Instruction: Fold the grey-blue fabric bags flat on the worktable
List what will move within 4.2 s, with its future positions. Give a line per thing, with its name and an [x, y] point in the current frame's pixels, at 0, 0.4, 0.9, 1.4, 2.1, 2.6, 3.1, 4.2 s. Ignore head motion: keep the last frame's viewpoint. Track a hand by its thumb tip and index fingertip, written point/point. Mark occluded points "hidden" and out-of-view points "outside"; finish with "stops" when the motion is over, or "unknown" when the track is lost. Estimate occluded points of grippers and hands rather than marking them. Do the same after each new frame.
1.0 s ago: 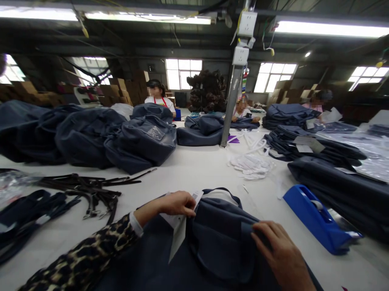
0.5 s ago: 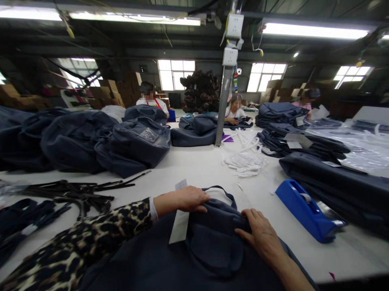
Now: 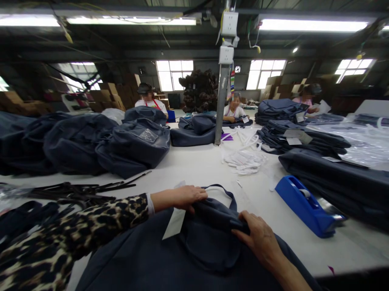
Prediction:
grey-blue fabric bag: [198, 251] [198, 255] [194, 258] [190, 261] [193, 263] [198, 269] [201, 251] [208, 257]
left hand: [192, 213]/[204, 203] [193, 225]/[202, 214] [176, 238]/[179, 235] [168, 238]/[167, 234] unknown
right hand: [235, 228]/[239, 223] [249, 255]/[245, 242] [256, 264]/[263, 271] [252, 248]/[255, 261] [243, 230]/[250, 234] [239, 226]/[245, 223] [237, 202]/[245, 204] [228, 206]/[226, 193]

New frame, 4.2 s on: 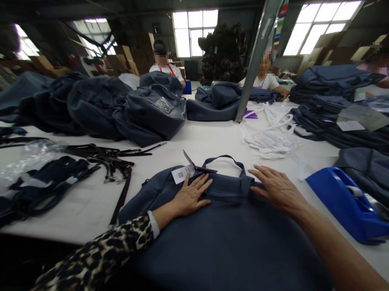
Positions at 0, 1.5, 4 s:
left hand: [210, 203]/[213, 181] [222, 232]/[234, 214] outside
right hand: [249, 191]/[248, 176] outside [174, 253]/[181, 222]

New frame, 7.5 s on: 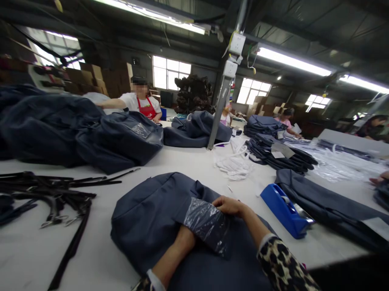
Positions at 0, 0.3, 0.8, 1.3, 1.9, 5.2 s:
grey-blue fabric bag: [194, 234] [201, 240] [204, 238] [204, 246] [199, 247] [178, 220]
left hand: [199, 222]/[206, 215] [197, 231]/[203, 229] [201, 232]/[208, 235] [194, 240]/[198, 236] [203, 236]/[209, 216] [126, 238]/[131, 222]
right hand: [209, 209]/[210, 211] [227, 210]/[224, 204] [218, 212]/[216, 213] [216, 212]/[219, 213] [210, 256]/[207, 224] unknown

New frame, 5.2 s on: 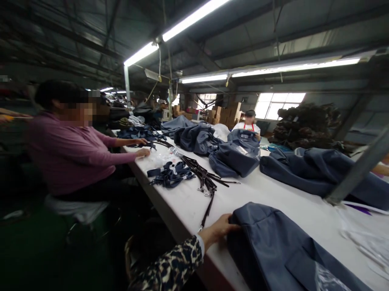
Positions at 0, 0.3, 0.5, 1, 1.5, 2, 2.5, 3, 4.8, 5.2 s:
grey-blue fabric bag: [295, 259] [307, 269] [309, 276] [299, 266] [303, 273] outside outside outside [283, 258] [287, 264]
left hand: [245, 232]/[244, 222] [246, 236]/[246, 223] [244, 241]/[245, 225] [242, 236]/[240, 226] [237, 231]/[231, 227] [238, 226]/[231, 226] [234, 222]/[232, 226] [238, 234]/[237, 228] [237, 242]/[230, 243] [236, 244]/[235, 237]

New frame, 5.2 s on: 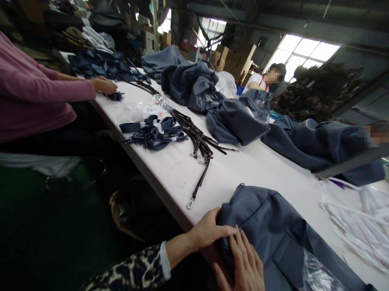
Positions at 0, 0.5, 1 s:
left hand: [234, 227]/[230, 215] [237, 235]/[232, 214] [232, 216]/[226, 202]
right hand: [225, 259]/[231, 234] [233, 183]/[238, 190] [236, 180]/[240, 189]

